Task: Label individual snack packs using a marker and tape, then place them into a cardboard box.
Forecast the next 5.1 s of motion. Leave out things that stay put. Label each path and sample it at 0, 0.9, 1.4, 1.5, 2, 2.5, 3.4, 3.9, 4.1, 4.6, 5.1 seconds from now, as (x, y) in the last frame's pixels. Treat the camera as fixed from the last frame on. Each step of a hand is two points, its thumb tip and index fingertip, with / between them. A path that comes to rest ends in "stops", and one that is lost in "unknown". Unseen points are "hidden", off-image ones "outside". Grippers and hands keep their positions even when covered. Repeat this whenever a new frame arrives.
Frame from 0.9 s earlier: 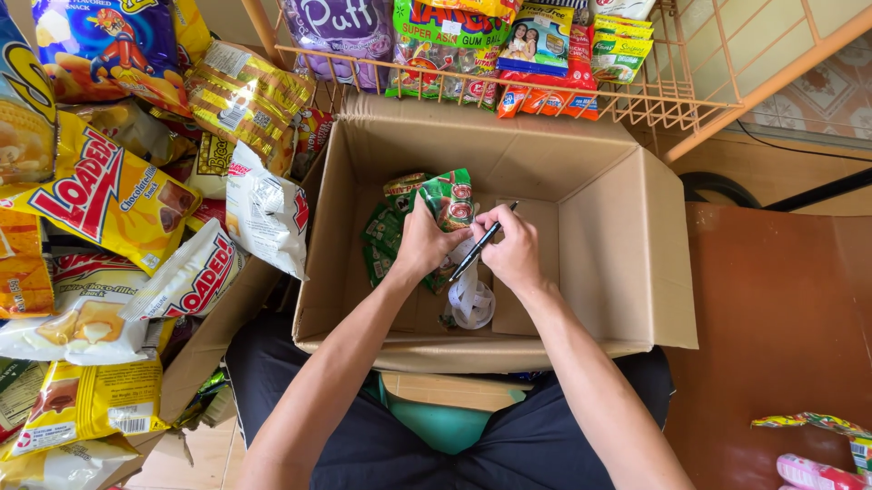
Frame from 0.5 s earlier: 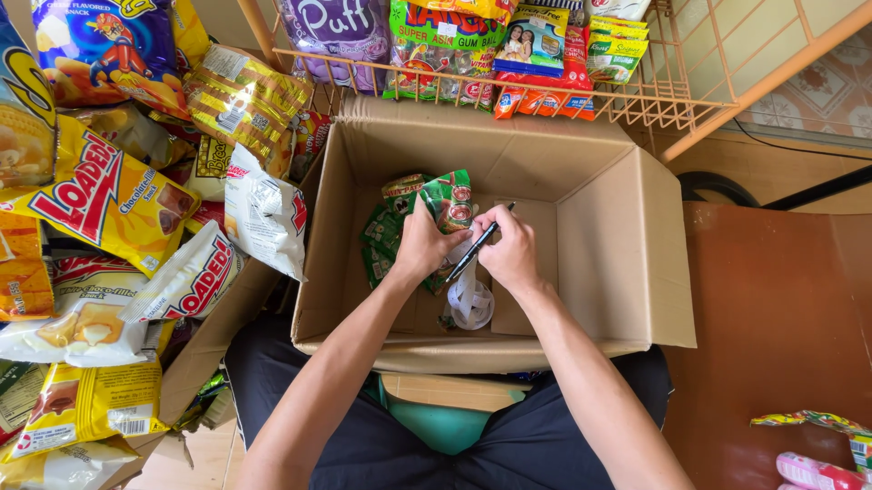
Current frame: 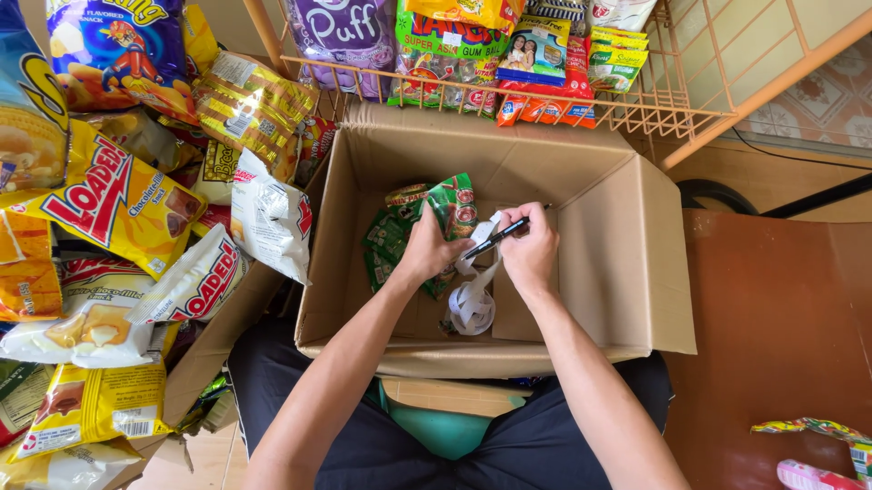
green Milo sachet strip: (448, 206) (456, 210) (458, 209) (457, 211) (472, 231) (468, 234) (469, 225) (478, 225) (472, 217) (472, 237) (474, 233)
black marker pen: (500, 235) (471, 259) (495, 243) (496, 242) (502, 236) (495, 246) (494, 237) (523, 220) (557, 221) (534, 239) (534, 239)
left hand: (474, 241)/(444, 202) (475, 244)/(457, 208) (479, 246)/(454, 201) (480, 245)/(455, 200) (470, 240)/(474, 219) (458, 227)/(471, 223) (469, 240)/(476, 227) (485, 242)/(476, 217) (483, 233)/(473, 207) (493, 243)/(486, 217) (493, 246)/(488, 221)
right hand: (504, 213)/(515, 218) (469, 236)/(469, 230) (494, 215)/(508, 220) (498, 212)/(510, 219) (500, 208)/(515, 214) (481, 229)/(501, 224) (477, 230)/(500, 214) (514, 204)/(531, 205) (552, 192)/(534, 188) (489, 213)/(498, 213) (499, 208)/(511, 236)

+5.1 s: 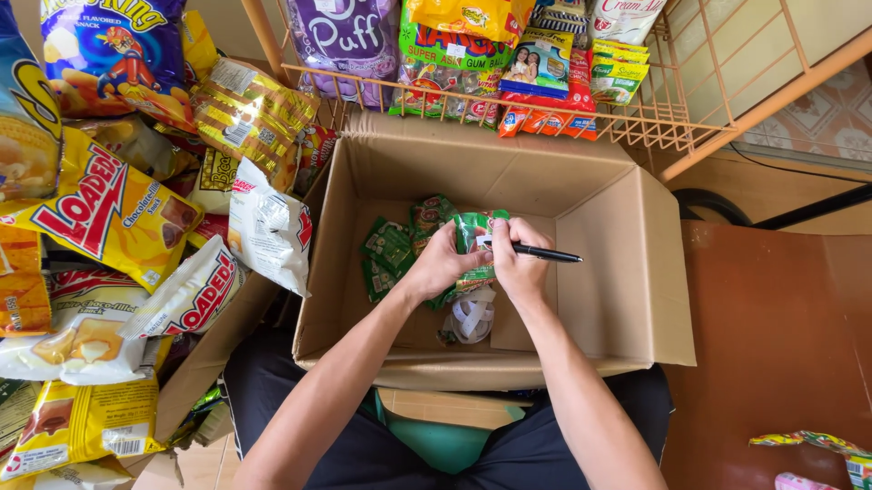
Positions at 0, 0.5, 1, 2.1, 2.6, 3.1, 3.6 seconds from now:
green Milo sachet strip: (474, 244) (476, 244) (476, 242) (447, 210) (426, 251) (438, 243) (438, 244)
black marker pen: (534, 250) (540, 250) (533, 252) (546, 185) (509, 282) (507, 291) (485, 274)
left hand: (493, 257)/(487, 232) (489, 258)/(487, 228) (490, 258)/(489, 227) (456, 194)/(462, 200) (425, 225)/(423, 220) (446, 230)/(447, 230) (446, 237)/(447, 239)
right hand: (499, 219)/(512, 247) (505, 220)/(520, 248) (502, 220)/(512, 247) (518, 154)/(488, 155) (493, 283)/(507, 278) (511, 293)/(502, 288) (476, 280)/(483, 271)

